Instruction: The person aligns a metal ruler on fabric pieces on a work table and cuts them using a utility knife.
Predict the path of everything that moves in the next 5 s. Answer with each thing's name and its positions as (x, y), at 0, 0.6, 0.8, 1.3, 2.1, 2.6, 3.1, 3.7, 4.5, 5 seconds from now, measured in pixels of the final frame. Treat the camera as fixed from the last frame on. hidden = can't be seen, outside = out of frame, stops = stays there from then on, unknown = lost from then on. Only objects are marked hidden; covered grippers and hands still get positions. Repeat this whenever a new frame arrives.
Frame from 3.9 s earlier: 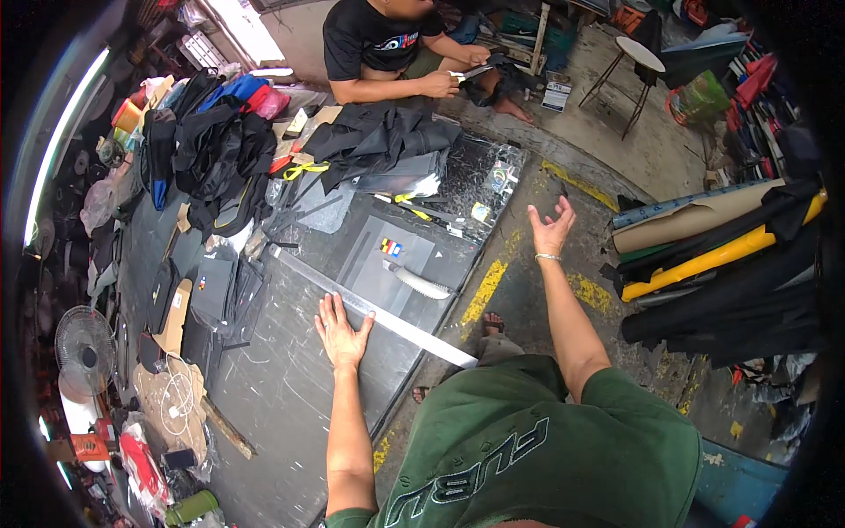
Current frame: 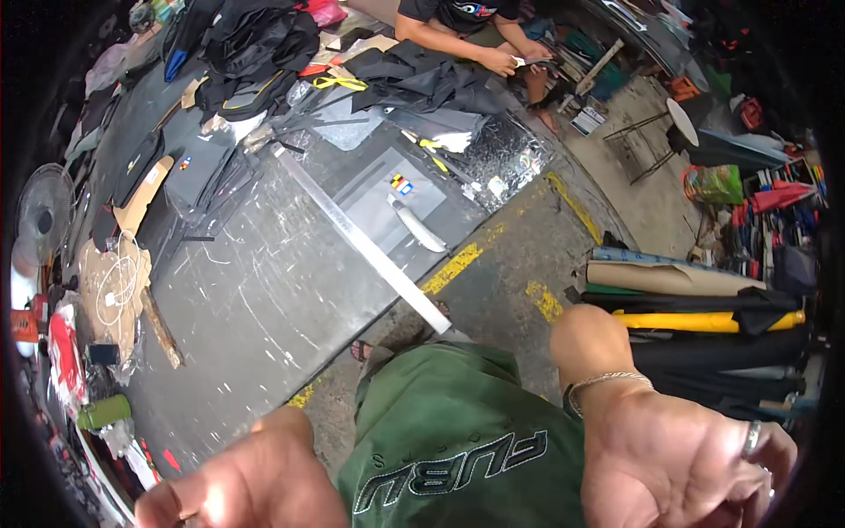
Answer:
utility knife: (417, 226) (417, 226) (417, 226) (445, 242) (432, 280) stops

